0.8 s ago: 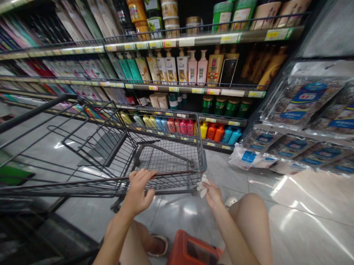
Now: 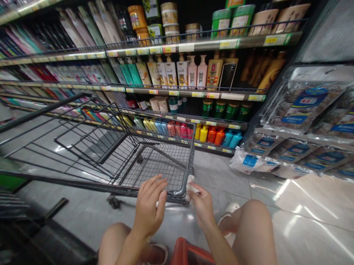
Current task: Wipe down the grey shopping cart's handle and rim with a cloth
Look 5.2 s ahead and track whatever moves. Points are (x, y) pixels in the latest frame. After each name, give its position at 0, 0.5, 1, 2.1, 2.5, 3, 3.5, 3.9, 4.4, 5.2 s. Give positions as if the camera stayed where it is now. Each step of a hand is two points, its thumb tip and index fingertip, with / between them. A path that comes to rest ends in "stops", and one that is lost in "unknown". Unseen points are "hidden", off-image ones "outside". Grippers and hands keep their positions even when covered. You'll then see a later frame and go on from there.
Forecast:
grey shopping cart: (115, 151) (121, 147) (120, 148) (121, 148) (123, 148) (120, 150) (120, 149) (119, 151) (122, 149) (123, 149)
white cloth: (190, 187) (183, 185) (187, 172) (180, 186) (184, 171) (196, 140) (187, 163) (177, 200) (178, 193) (194, 144)
left hand: (161, 194)/(168, 185) (172, 197)/(173, 199) (169, 197)/(170, 202) (169, 197)/(169, 203) (167, 199)/(168, 206) (165, 203)/(166, 210) (167, 199)/(168, 206) (167, 199)/(167, 206) (166, 201)/(167, 206) (165, 202)/(166, 211)
right hand: (188, 190)/(189, 183) (182, 198)/(179, 190) (190, 176)/(186, 171) (183, 197)/(183, 183) (188, 174)/(183, 164) (195, 145)/(194, 138) (188, 172)/(183, 163) (177, 208)/(174, 198) (181, 200)/(178, 188) (194, 147)/(192, 140)

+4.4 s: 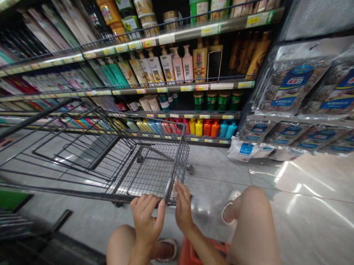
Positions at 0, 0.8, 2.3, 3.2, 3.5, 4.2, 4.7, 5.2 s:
grey shopping cart: (108, 155) (109, 155) (106, 158) (113, 154) (112, 156) (98, 164) (92, 169) (90, 171)
white cloth: (175, 190) (188, 140) (176, 195) (184, 187) (182, 195) (179, 204) (183, 204) (182, 207)
left hand: (161, 200)/(164, 205) (160, 202)/(162, 210) (158, 204)/(160, 212) (154, 209)/(156, 215) (154, 208)/(156, 215) (155, 209)/(157, 218) (155, 211)/(156, 220) (157, 212)/(158, 217)
right hand: (179, 197)/(175, 186) (189, 143)/(185, 135) (178, 203)/(175, 193) (185, 186)/(183, 182) (181, 192)/(178, 191) (178, 206)/(178, 202) (181, 208)/(183, 205) (177, 208)/(180, 205)

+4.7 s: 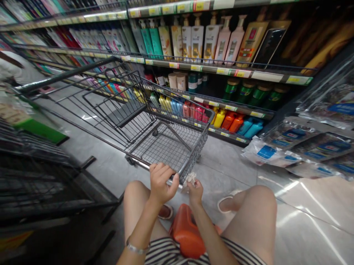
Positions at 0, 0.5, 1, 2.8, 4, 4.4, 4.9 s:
white cloth: (191, 179) (188, 181) (187, 184) hidden (199, 137) (187, 152) (202, 131)

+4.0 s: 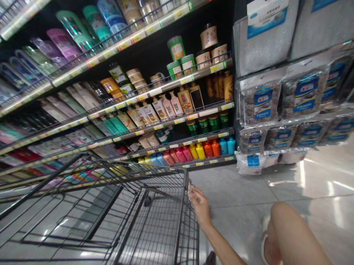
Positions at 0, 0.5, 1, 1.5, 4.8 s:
grey shopping cart: hidden hidden hidden (105, 230) (146, 227)
white cloth: (191, 191) (187, 220) (188, 186) (184, 177) (196, 200)
right hand: (190, 194)/(188, 190) (189, 228)/(186, 223) (193, 190)/(186, 187) (190, 177)/(184, 177) (191, 190)/(189, 190)

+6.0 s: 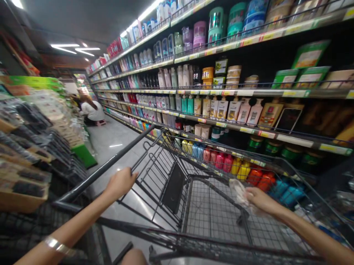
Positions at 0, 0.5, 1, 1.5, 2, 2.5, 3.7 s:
grey shopping cart: (185, 199) (186, 198) (188, 195) (193, 196) (192, 187) (190, 177) (178, 177)
white cloth: (240, 194) (177, 171) (169, 183) (180, 178) (176, 157) (186, 171) (185, 161)
left hand: (136, 171)/(130, 178) (137, 181)/(136, 186) (140, 185)/(140, 192) (157, 157)/(148, 148) (155, 150)/(152, 149) (158, 151)/(156, 156) (159, 151)/(160, 155)
right hand: (245, 196)/(244, 199) (177, 173)/(176, 169) (173, 183)/(170, 174) (184, 176)/(179, 169) (174, 162)/(172, 157) (187, 174)/(183, 170) (187, 169)/(181, 161)

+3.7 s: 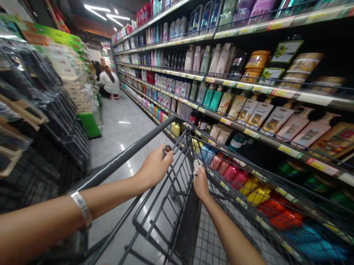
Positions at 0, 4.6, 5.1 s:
grey shopping cart: (194, 202) (204, 202) (207, 197)
white cloth: (197, 166) (204, 221) hidden
left hand: (173, 151)/(172, 157) (180, 225)/(193, 214) (211, 224)/(218, 209)
right hand: (197, 177)/(192, 166) (204, 231)/(200, 219) (201, 248)/(198, 249)

